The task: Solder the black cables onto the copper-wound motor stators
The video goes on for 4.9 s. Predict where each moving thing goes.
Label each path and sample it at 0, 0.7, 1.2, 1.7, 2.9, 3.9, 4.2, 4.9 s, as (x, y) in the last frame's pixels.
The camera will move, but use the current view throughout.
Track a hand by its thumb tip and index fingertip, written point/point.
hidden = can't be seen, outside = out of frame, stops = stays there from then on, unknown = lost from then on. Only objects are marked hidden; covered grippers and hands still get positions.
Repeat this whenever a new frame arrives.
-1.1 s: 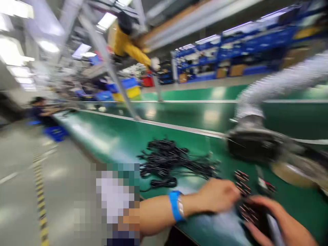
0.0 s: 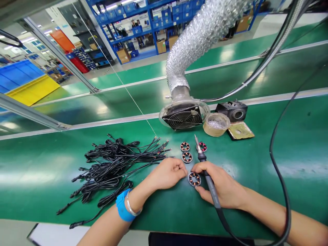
soldering iron: (209, 180) (209, 181) (212, 181) (213, 178) (218, 176) (199, 185) (213, 174) (244, 182)
copper-wound motor stator: (194, 179) (197, 180) (199, 179) (200, 175) stops
bundled black cable: (115, 195) (115, 195) (115, 195) (104, 207) (131, 193) (131, 193) (128, 192) (126, 192)
left hand: (189, 173)/(184, 178) (192, 181)/(189, 183) (193, 192)/(190, 196) (149, 168)/(151, 170) (191, 171)/(190, 179) (191, 176)/(196, 182) (189, 172)/(188, 179) (187, 167)/(185, 173)
right hand: (201, 185)/(195, 174) (203, 186)/(198, 175) (202, 185)/(197, 173) (202, 182)/(199, 169) (199, 173)/(202, 164) (192, 179)/(185, 181) (199, 168)/(197, 167) (223, 176)/(220, 163)

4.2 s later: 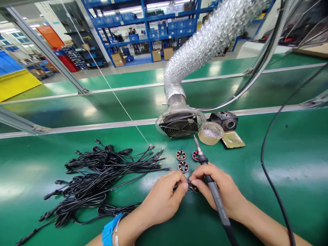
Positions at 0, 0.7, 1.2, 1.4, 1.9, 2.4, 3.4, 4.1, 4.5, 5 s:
soldering iron: (212, 186) (244, 194) (248, 194) (247, 194) (247, 198) (248, 206) (202, 191) (207, 191) (216, 194) (247, 210)
bundled black cable: (118, 210) (117, 209) (120, 210) (121, 208) (122, 208) (124, 206) stops
left hand: (187, 184)/(186, 191) (184, 177)/(182, 184) (184, 178)/(183, 185) (184, 178)/(183, 185) (185, 178)/(183, 186) (186, 178)/(184, 186) (189, 179)/(185, 189) (185, 178)/(183, 186) stops
right hand: (198, 178)/(196, 178) (222, 188)/(219, 174) (225, 186)/(220, 181) (224, 186)/(219, 181) (223, 189)/(218, 184) (225, 198)/(218, 191) (194, 184)/(185, 182) (196, 184)/(191, 174) (205, 185)/(199, 174) (228, 204)/(221, 193)

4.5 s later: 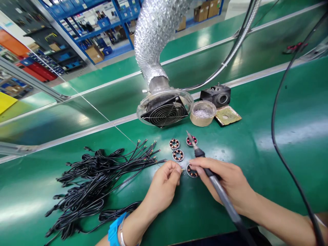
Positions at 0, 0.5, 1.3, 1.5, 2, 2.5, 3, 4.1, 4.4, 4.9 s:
soldering iron: (213, 179) (246, 191) (250, 197) (248, 192) (201, 185) (203, 189) (204, 184) (251, 210) (250, 210) (255, 207)
left hand: (181, 167)/(180, 176) (181, 167)/(181, 176) (181, 168)/(180, 177) (181, 167)/(181, 177) (183, 172)/(182, 182) (184, 175)/(182, 187) (185, 172)/(178, 181) stops
right hand: (200, 172)/(191, 162) (226, 186)/(217, 178) (231, 190)/(217, 181) (224, 183)/(215, 171) (191, 176)/(179, 173) (194, 181)/(182, 175) (195, 177)/(186, 170) (233, 201)/(221, 194) (232, 203)/(219, 193) (239, 201)/(225, 189)

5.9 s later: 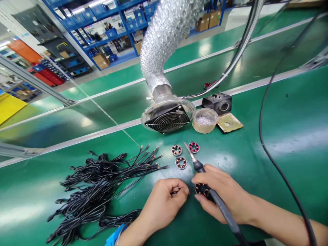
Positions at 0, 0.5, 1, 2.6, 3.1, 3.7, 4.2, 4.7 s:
soldering iron: (212, 193) (207, 195) (215, 179) (216, 179) (215, 179) (212, 181) (219, 177) (213, 179)
copper-wound motor stator: (202, 189) (200, 193) (217, 229) stops
copper-wound motor stator: (181, 163) (181, 163) (181, 165) (199, 182) (198, 180) stops
bundled black cable: hidden hidden hidden hidden (83, 222) (107, 217) (118, 208) (118, 206)
left hand: (187, 190)/(189, 199) (193, 204)/(195, 202) (176, 173)/(180, 164) (189, 199)/(187, 206) (135, 182)/(138, 183) (166, 193)/(171, 194) (189, 173)/(189, 183) (186, 170)/(185, 181)
right hand: (203, 191)/(195, 186) (200, 189)/(192, 189) (198, 185)/(198, 175) (203, 187)/(197, 170) (204, 185)/(196, 169) (194, 182)/(192, 172) (197, 176)/(200, 164) (194, 180)/(194, 165)

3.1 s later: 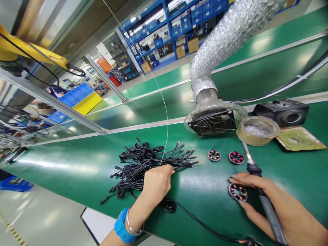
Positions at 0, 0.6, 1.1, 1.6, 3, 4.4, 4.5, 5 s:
soldering iron: (264, 198) (263, 195) (276, 195) (264, 195) outside (324, 228) (324, 227) (253, 198)
bundled black cable: (134, 184) (156, 186) (163, 183) (162, 182) (162, 184) (165, 182) stops
left hand: (170, 171)/(172, 173) (202, 189)/(206, 193) (232, 179)/(229, 189) (227, 175)/(224, 186) (221, 175)/(218, 181) (223, 175)/(220, 182) (222, 175)/(220, 181) (226, 177)/(221, 185)
right hand: (245, 200)/(238, 180) (237, 189)/(237, 178) (242, 185)/(249, 174) (236, 188)/(240, 173) (290, 204)/(275, 190) (286, 210)/(271, 195) (287, 211)/(272, 196) (236, 186)/(222, 176)

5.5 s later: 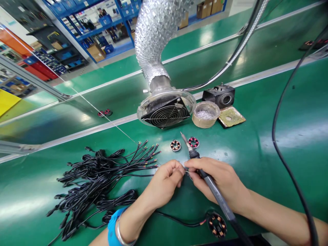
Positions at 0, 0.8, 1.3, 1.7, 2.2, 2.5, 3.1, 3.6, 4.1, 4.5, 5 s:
soldering iron: (209, 182) (242, 194) (253, 195) (251, 202) (259, 202) (217, 186) (208, 192) (213, 188) (211, 187) (255, 206) (252, 209)
left hand: (185, 167)/(182, 177) (181, 169)/(182, 178) (181, 169)/(182, 179) (181, 169)/(182, 180) (181, 170)/(182, 179) (182, 169)/(181, 182) (186, 173)/(184, 184) (187, 171)/(183, 180) (185, 172)/(181, 179) (185, 172)/(183, 180) (186, 172)/(183, 181)
right hand: (196, 173)/(186, 168) (218, 181)/(210, 165) (229, 188)/(219, 178) (228, 194)/(215, 184) (236, 193)/(223, 180) (199, 176)/(191, 173) (196, 182)/(183, 176) (197, 184)/(191, 173) (197, 177)/(188, 169) (234, 198)/(220, 182) (232, 204)/(217, 190)

